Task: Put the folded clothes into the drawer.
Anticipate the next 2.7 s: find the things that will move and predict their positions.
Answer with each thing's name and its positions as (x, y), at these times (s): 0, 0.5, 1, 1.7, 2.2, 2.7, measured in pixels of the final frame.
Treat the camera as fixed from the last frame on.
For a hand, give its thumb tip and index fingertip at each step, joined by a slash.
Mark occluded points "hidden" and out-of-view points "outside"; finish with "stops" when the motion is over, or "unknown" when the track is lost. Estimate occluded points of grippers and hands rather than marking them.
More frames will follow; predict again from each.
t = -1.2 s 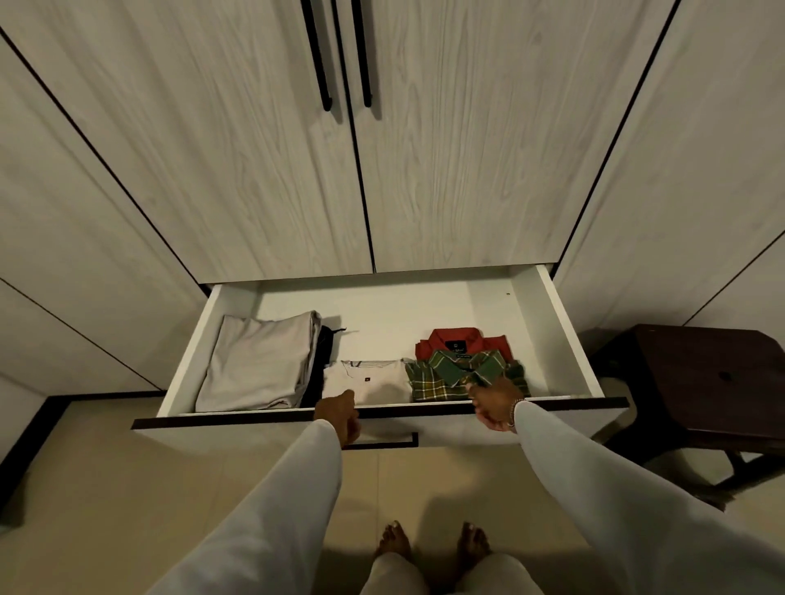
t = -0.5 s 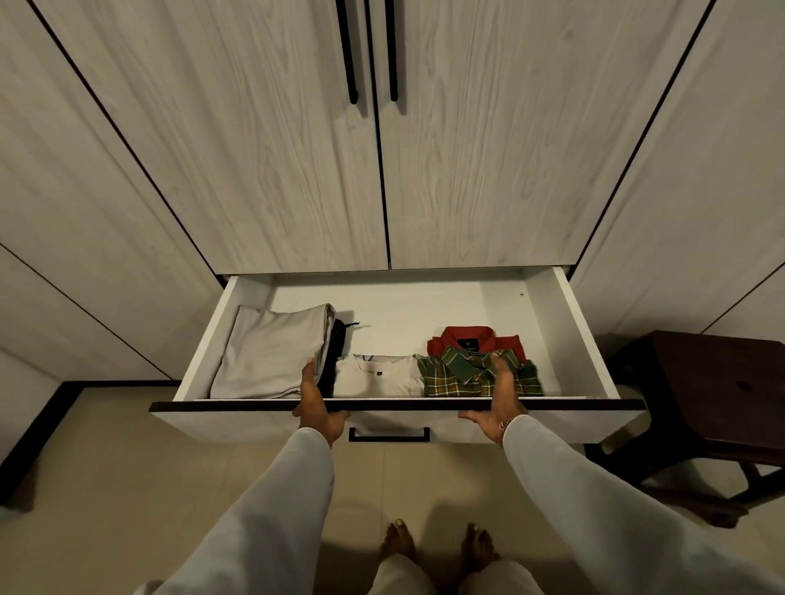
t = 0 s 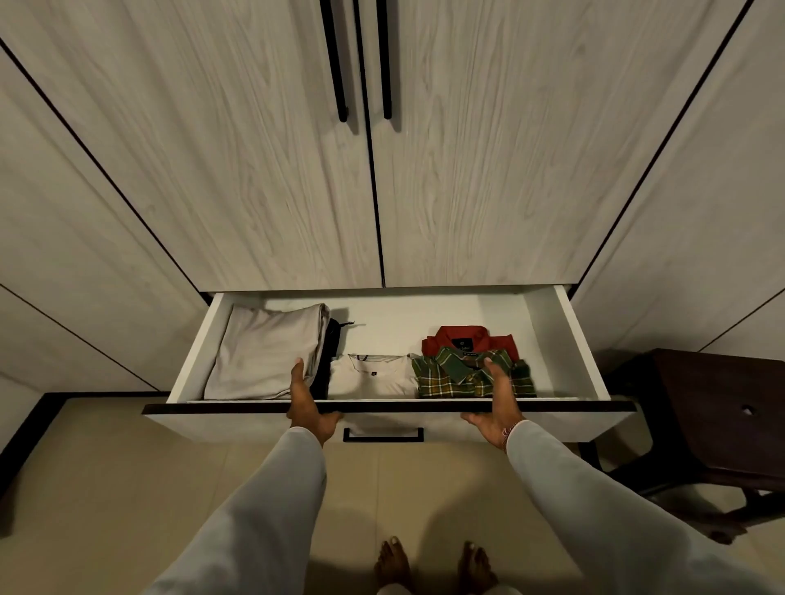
wide light wood drawer with black handle: (386, 378) (384, 344) (384, 324) (386, 303) stops
left hand: (310, 359)/(314, 378) (316, 313)/(335, 328) (318, 292)/(322, 306) (328, 295)/(330, 298) stops
right hand: (484, 358)/(488, 377) (476, 319)/(479, 337) (442, 290)/(449, 308) (424, 270)/(427, 279) (418, 278)/(421, 281) (417, 292)/(419, 290)

